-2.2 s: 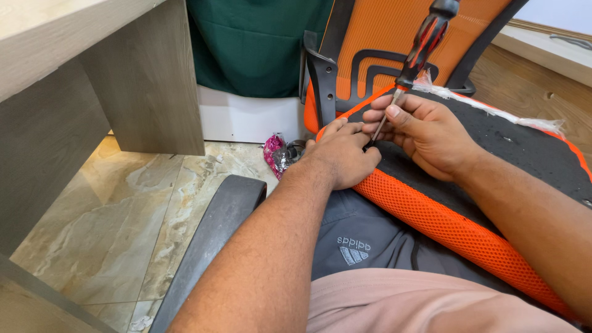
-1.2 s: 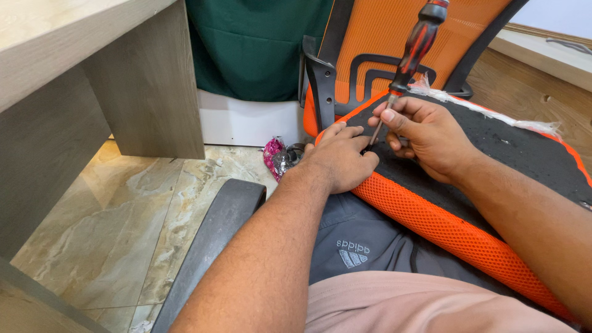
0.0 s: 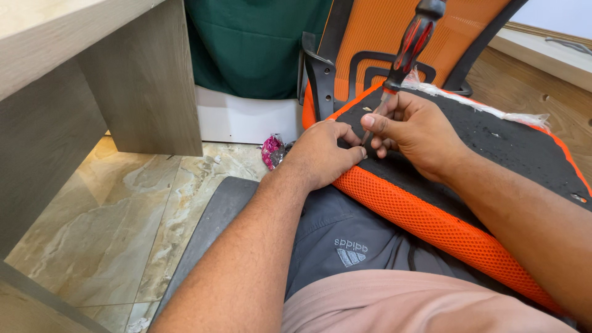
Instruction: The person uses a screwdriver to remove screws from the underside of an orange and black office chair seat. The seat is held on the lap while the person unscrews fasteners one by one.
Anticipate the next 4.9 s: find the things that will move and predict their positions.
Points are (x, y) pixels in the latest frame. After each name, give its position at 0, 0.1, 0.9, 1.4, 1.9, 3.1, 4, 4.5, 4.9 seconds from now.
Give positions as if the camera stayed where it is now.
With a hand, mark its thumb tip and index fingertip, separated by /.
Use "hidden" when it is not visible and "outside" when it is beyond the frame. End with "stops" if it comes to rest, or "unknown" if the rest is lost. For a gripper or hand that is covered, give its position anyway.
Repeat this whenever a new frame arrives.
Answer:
red and black screwdriver: (401, 68) (402, 68) (399, 65) (396, 66) (403, 67) (408, 68) (406, 71) (469, 57) (515, 92)
orange and black chair seat: (462, 171) (462, 169) (462, 173) (462, 176) (460, 178) (460, 176) (459, 176) (452, 176) (442, 178)
left hand: (362, 156)/(357, 148) (362, 154)/(357, 149) (368, 154)/(357, 151) (367, 145)/(361, 149) (365, 144)/(365, 146) (361, 144)/(368, 148) (360, 146)/(366, 150) (370, 148)/(369, 138) (448, 172)/(426, 150)
right hand: (370, 118)/(374, 119) (371, 117)/(368, 119) (378, 110)/(372, 113) (403, 77)/(380, 69) (413, 78)/(391, 73) (412, 81)/(394, 71) (394, 86)/(391, 76) (469, 57)/(460, 48) (523, 77)/(499, 89)

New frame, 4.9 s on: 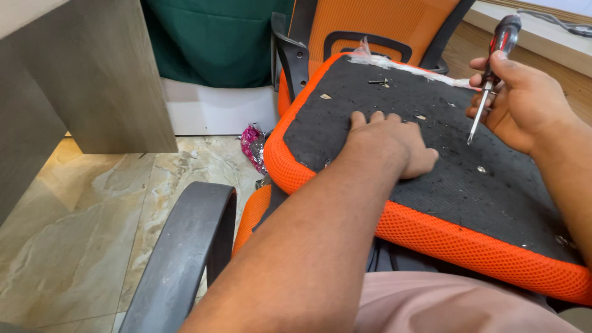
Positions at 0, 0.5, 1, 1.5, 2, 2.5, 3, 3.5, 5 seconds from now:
red and black screwdriver: (493, 70) (529, 70) (554, 87) (567, 83) (590, 90) (564, 89) (560, 83) (569, 91) (547, 85)
orange and black chair seat: (426, 162) (412, 153) (399, 159) (406, 150) (418, 151) (425, 159) (417, 154) (416, 151) (402, 147)
left hand: (431, 156)/(408, 134) (488, 154)/(466, 127) (487, 178)/(474, 156) (495, 170)/(484, 164) (502, 167)/(493, 162) (503, 171)/(502, 167) (511, 173)/(495, 160) (501, 168)/(484, 147) (468, 150)/(464, 145)
right hand: (501, 55)/(477, 68) (538, 54)/(516, 58) outside/(554, 79) outside/(566, 87) outside/(586, 93) outside/(553, 80) (559, 89)/(535, 96) (562, 92)/(547, 99) (503, 122)/(497, 126)

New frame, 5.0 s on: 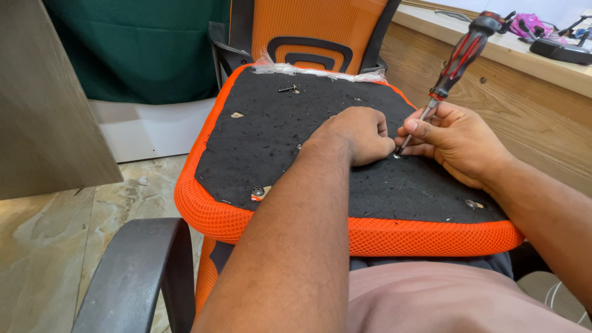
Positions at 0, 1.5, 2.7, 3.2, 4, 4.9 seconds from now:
red and black screwdriver: (445, 83) (428, 80) (430, 81) (439, 85) (425, 79) (429, 83)
left hand: (386, 150)/(384, 144) (358, 136)/(347, 128) (358, 136)/(348, 132) (359, 135)/(348, 131) (366, 140)/(353, 121) (366, 133)/(351, 110)

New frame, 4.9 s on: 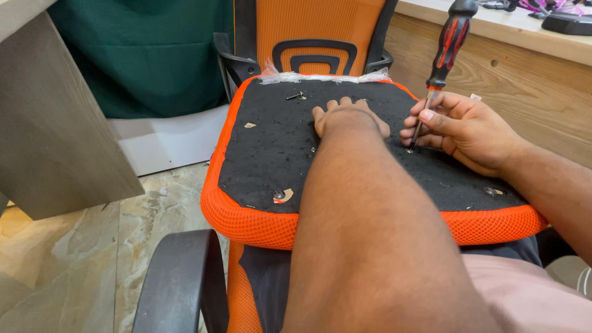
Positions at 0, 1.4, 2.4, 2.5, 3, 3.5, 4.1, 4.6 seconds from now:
left hand: (377, 132)/(360, 109) (370, 130)/(357, 120) stops

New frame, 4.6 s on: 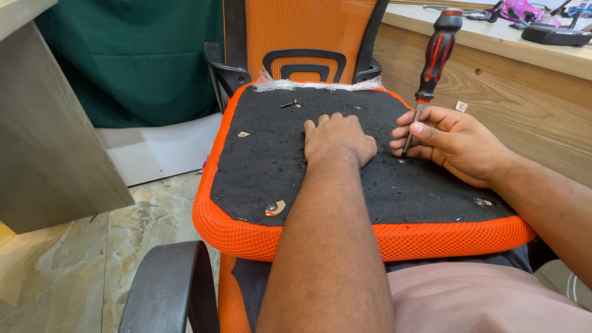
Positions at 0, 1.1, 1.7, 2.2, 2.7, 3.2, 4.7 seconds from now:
red and black screwdriver: (427, 84) (424, 85) (445, 83) (435, 83) (426, 85) (386, 73) (362, 74)
orange and black chair seat: (335, 164) (336, 164) (338, 166) (344, 166) (366, 164) (377, 171) (372, 174)
left hand: (365, 141)/(351, 132) (373, 142)/(356, 137) (293, 135)/(276, 115) (287, 142)/(256, 126) (317, 144)/(292, 131) (349, 151)/(329, 130) (346, 164)/(344, 152)
right hand: (416, 126)/(402, 125) (410, 127)/(405, 130) (422, 116)/(419, 114) (415, 121)/(411, 123) (414, 121)/(413, 117) (372, 113)/(370, 112) (365, 80)/(349, 84)

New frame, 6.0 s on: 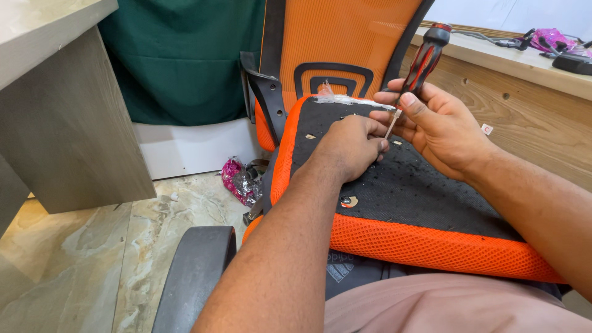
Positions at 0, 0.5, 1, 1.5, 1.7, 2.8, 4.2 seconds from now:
red and black screwdriver: (410, 91) (407, 89) (404, 89) (397, 84) (386, 88) (410, 92) (419, 98)
left hand: (383, 145)/(389, 142) (387, 138)/(391, 138) (397, 144)/(388, 141) (393, 146)/(379, 139) stops
right hand: (408, 95)/(392, 86) (405, 99)/(392, 91) (406, 102)/(391, 102) (397, 120)/(381, 122) (393, 129)/(383, 125) (396, 126)/(372, 121) (395, 128)/(374, 130)

